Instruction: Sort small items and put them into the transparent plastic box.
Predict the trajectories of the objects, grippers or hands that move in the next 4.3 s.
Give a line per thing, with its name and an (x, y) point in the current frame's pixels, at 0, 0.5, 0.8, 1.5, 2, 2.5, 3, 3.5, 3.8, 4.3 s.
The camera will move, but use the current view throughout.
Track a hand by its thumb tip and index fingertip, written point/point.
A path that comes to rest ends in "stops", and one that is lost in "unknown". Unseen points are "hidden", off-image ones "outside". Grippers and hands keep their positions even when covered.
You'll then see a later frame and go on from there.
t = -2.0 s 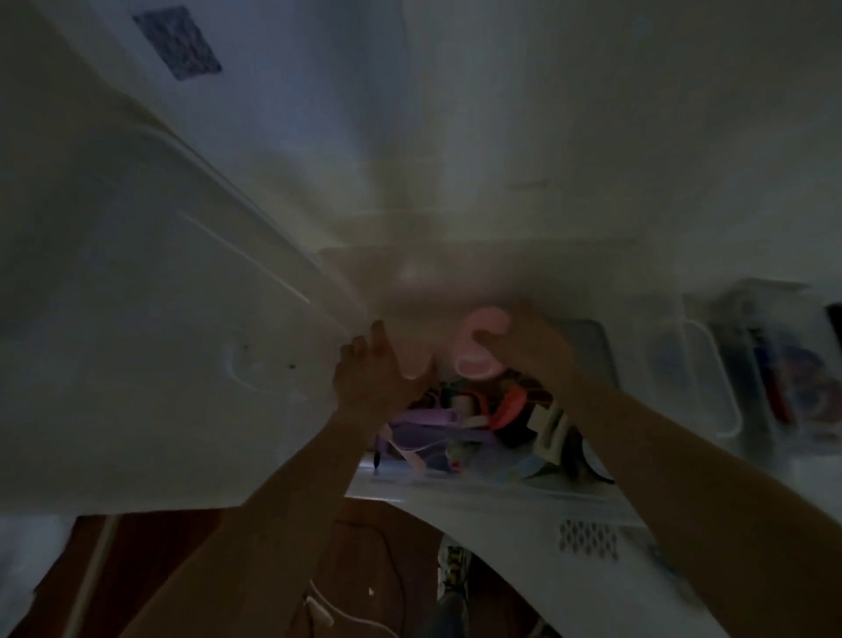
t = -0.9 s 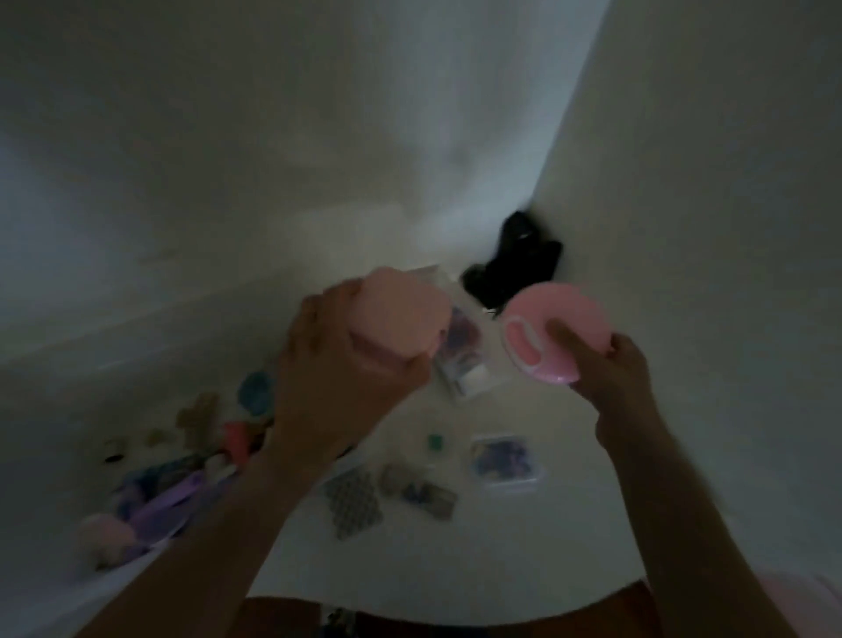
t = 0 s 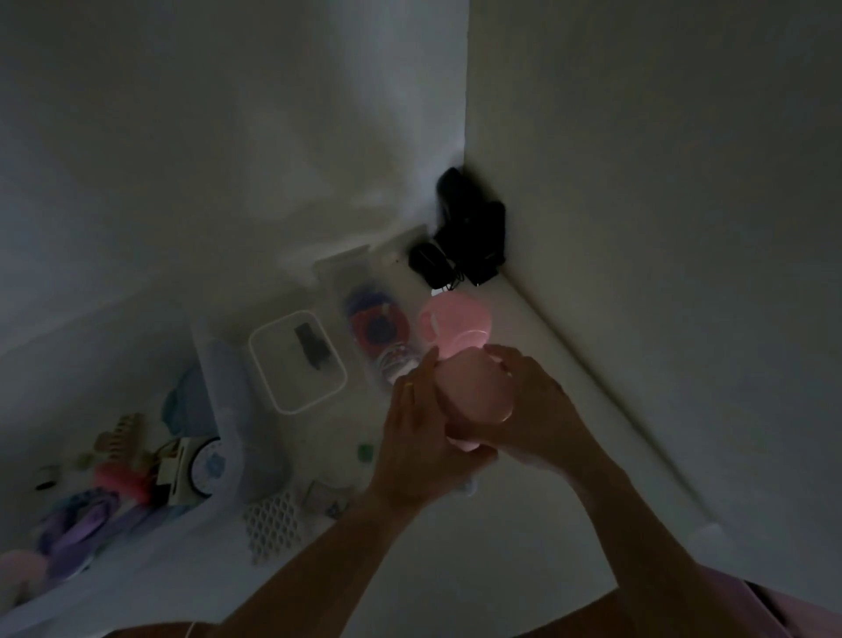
square pink case: (474, 388) (519, 367) (510, 342) (515, 343) (564, 410) (537, 368) (523, 358) stops
clear container with blue lid: (191, 401) (191, 401) (191, 401) (191, 401) (191, 401) (191, 401) (191, 401) (171, 402) (183, 393) (138, 365)
left hand: (492, 448)/(433, 353) (539, 416)/(483, 339) (527, 398)/(485, 320) (519, 403)/(479, 323) (532, 456)/(550, 364) (483, 405)/(481, 370) (95, 449)/(104, 432) (28, 506)/(42, 483) (22, 498)/(46, 477) (87, 441)/(90, 404)
right hand: (452, 437)/(481, 354) (564, 373)/(572, 336) (558, 389)/(572, 366) (604, 361)/(611, 365) (595, 420)/(607, 371) (520, 369)/(566, 372) (133, 425)/(135, 401) (149, 439)/(153, 402) (179, 454)/(168, 406) (134, 376)/(137, 368)

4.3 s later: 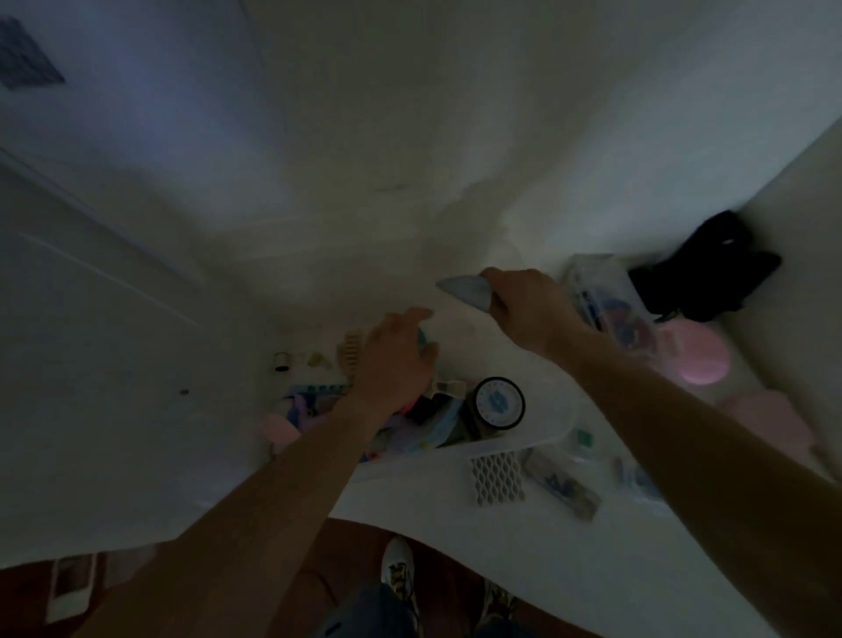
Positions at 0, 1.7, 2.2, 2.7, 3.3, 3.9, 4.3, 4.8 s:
clear container with blue lid: (470, 291) outside (822, 517) (793, 488) (801, 496) hidden hidden hidden
beige toothed claw clip: (350, 351) (350, 351) (350, 351) (350, 351) (350, 351) (350, 351) (350, 351) (362, 338)
cream rectangular claw clip: (450, 391) (450, 391) (450, 391) (450, 391) (450, 391) (434, 348) (420, 361) (457, 343)
left hand: (433, 340)/(429, 310) (830, 575)/(831, 532) (720, 429)/(705, 393) (640, 423)/(617, 394) (692, 433)/(672, 405) (353, 375)/(344, 365) (344, 362)/(319, 349) (381, 340)/(345, 331)
right hand: (493, 298)/(488, 293) outside unknown

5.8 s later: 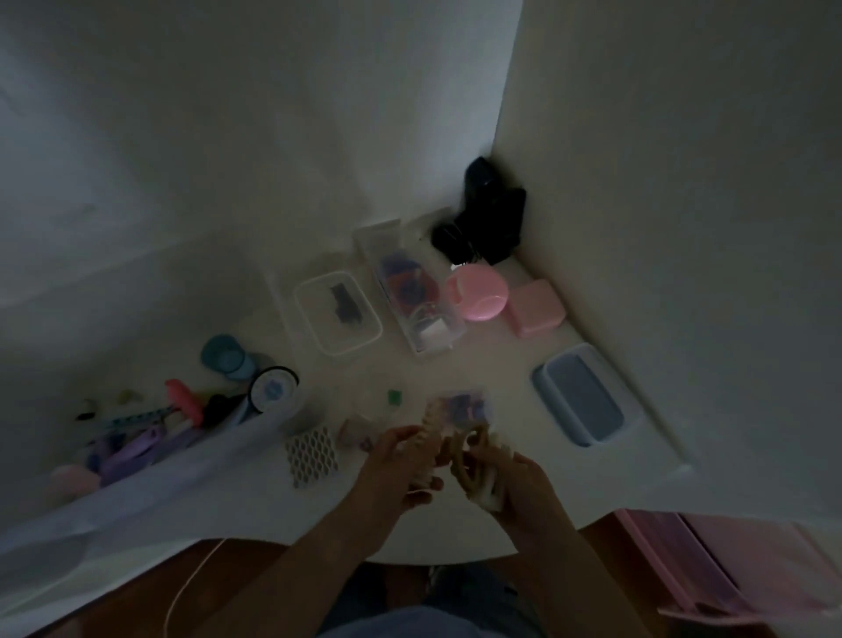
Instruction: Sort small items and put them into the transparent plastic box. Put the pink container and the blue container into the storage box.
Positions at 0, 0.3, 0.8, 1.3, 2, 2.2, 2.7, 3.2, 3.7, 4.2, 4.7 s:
beige toothed claw clip: (429, 441) (409, 449) (371, 352) (338, 316) (358, 309) (348, 309) (324, 308) (332, 326) stops
tan looped claw clip: (468, 456) (473, 428) (418, 351) (408, 296) (322, 273) (332, 270) (354, 286) (327, 305) stops
cream rectangular claw clip: (489, 481) (497, 457) (442, 368) (422, 310) (342, 275) (348, 272) (354, 269) hidden hidden hidden hidden
clear white-rimmed lid: (338, 313) (338, 313) (338, 313) (338, 313) (351, 285) (354, 278) (363, 259) (354, 252) (342, 279) stops
blue correction tape: (229, 358) (229, 358) (229, 358) (229, 358) (229, 358) (229, 358) (229, 358) (229, 358) (229, 358) (229, 358) (219, 336)
left hand: (436, 438)/(432, 437) (407, 433)/(416, 431) (359, 324)/(372, 345) (329, 300)/(323, 305) (365, 286)/(366, 292) (365, 289)/(360, 279) (334, 303)/(310, 306) (331, 340)/(306, 318) (227, 325)/(223, 297) (83, 426)/(77, 403) (72, 423)/(71, 396)
right hand: (469, 452)/(463, 454) (482, 428)/(465, 421) (424, 341)/(415, 344) (404, 284)/(400, 279) (309, 258)/(315, 267) (320, 257)/(330, 262) (339, 258)/(355, 261) (329, 262)/(325, 268) (271, 302)/(259, 283) (188, 358)/(215, 354) (214, 361)/(236, 349)

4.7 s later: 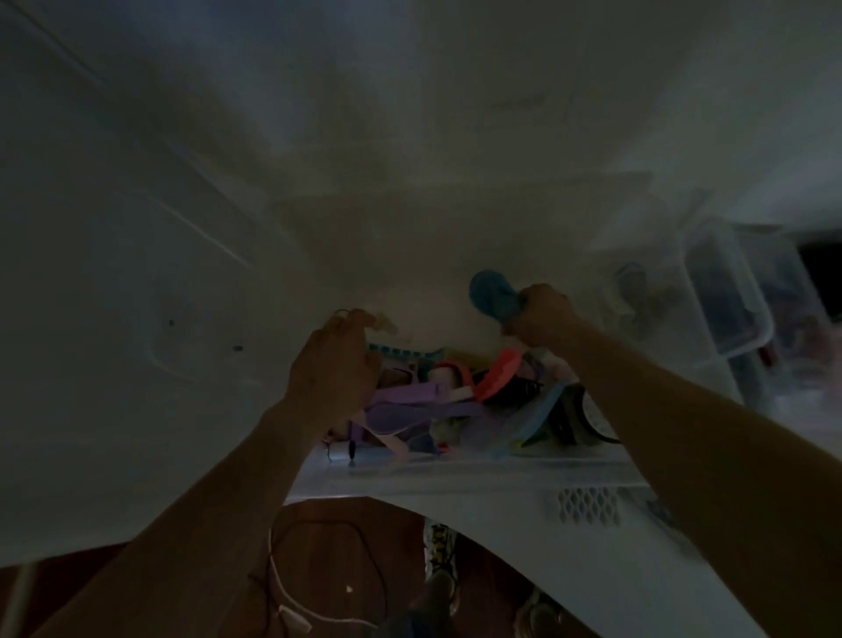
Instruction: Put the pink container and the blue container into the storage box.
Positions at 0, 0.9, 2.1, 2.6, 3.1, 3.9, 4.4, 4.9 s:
blue correction tape: (496, 296) (458, 286) outside outside outside outside outside outside
left hand: (375, 351)/(373, 317) (471, 277)/(459, 274) outside outside outside outside (819, 636)/(829, 637) outside
right hand: (499, 328)/(519, 321) (527, 364)/(518, 327) outside outside outside outside outside outside

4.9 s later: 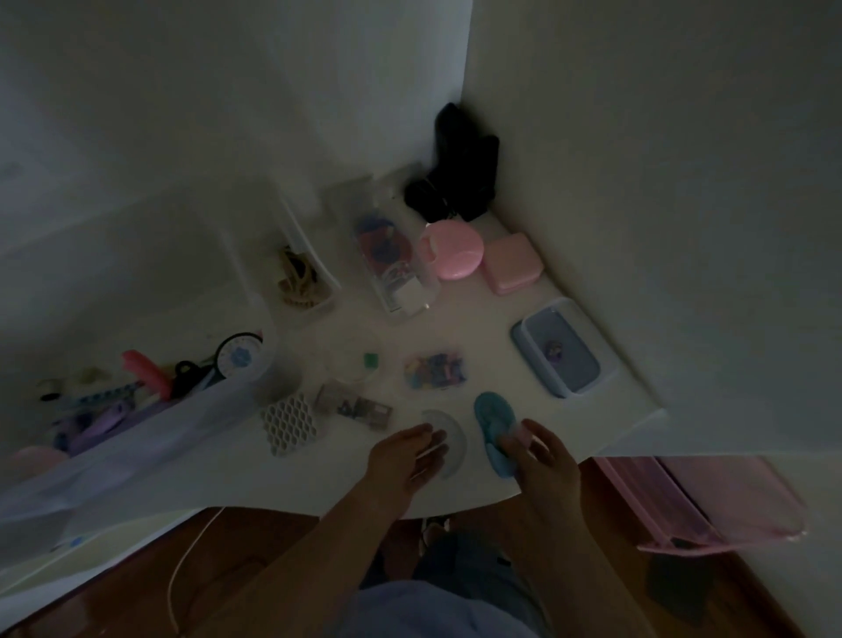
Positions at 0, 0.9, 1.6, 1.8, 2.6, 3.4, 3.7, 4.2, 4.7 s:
blue correction tape: (497, 430) (520, 383) (561, 334) stops
clear protractor: (443, 443) (501, 379) (533, 361) (551, 358) hidden hidden hidden hidden hidden
small pink eraser: (520, 437) hidden hidden hidden (489, 377) (362, 356) hidden hidden hidden
left hand: (431, 436)/(436, 434) (533, 379)/(521, 386) (536, 360)/(534, 360) (552, 355)/(547, 354) (452, 369)/(457, 365) (372, 376)/(321, 338) (365, 375)/(315, 337) (119, 328)/(131, 316) outside
right hand: (503, 437)/(519, 423) (530, 398)/(541, 389) (585, 345)/(582, 342) (573, 361)/(578, 351) (485, 373)/(490, 358) (350, 359)/(356, 343) (351, 371)/(355, 332) (175, 303)/(160, 291) (252, 330)/(242, 330)

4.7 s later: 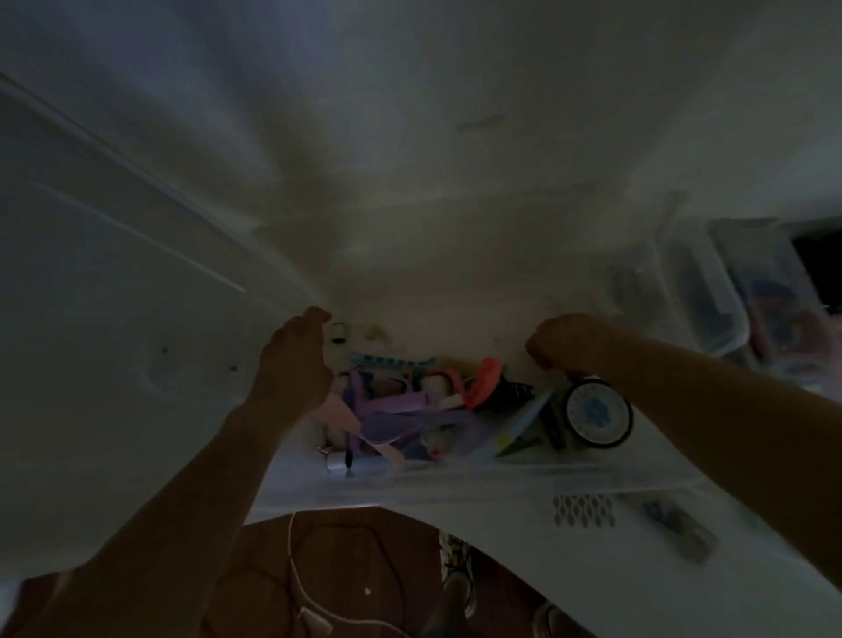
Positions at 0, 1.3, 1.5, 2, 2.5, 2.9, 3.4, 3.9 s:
small pink eraser: hidden outside (744, 480) (686, 477) (686, 477) (686, 477) hidden hidden
tiny yellowish clip: (375, 334) (672, 370) (812, 469) outside outside hidden hidden hidden
small clear box of colorful clips: outside outside outside outside outside outside (839, 574) (831, 570)
round jar with black-rimmed lid: (597, 413) (597, 413) (597, 413) (597, 413) (597, 413) (597, 413) (595, 430) (669, 384)
left hand: (314, 368)/(327, 323) (685, 367)/(681, 351) (816, 468)/(820, 456) outside outside outside (527, 404)/(531, 375) (681, 469)/(668, 312)
right hand: (563, 360)/(552, 356) outside (778, 494)/(781, 489) outside outside outside (577, 422)/(584, 387) (690, 430)/(704, 327)

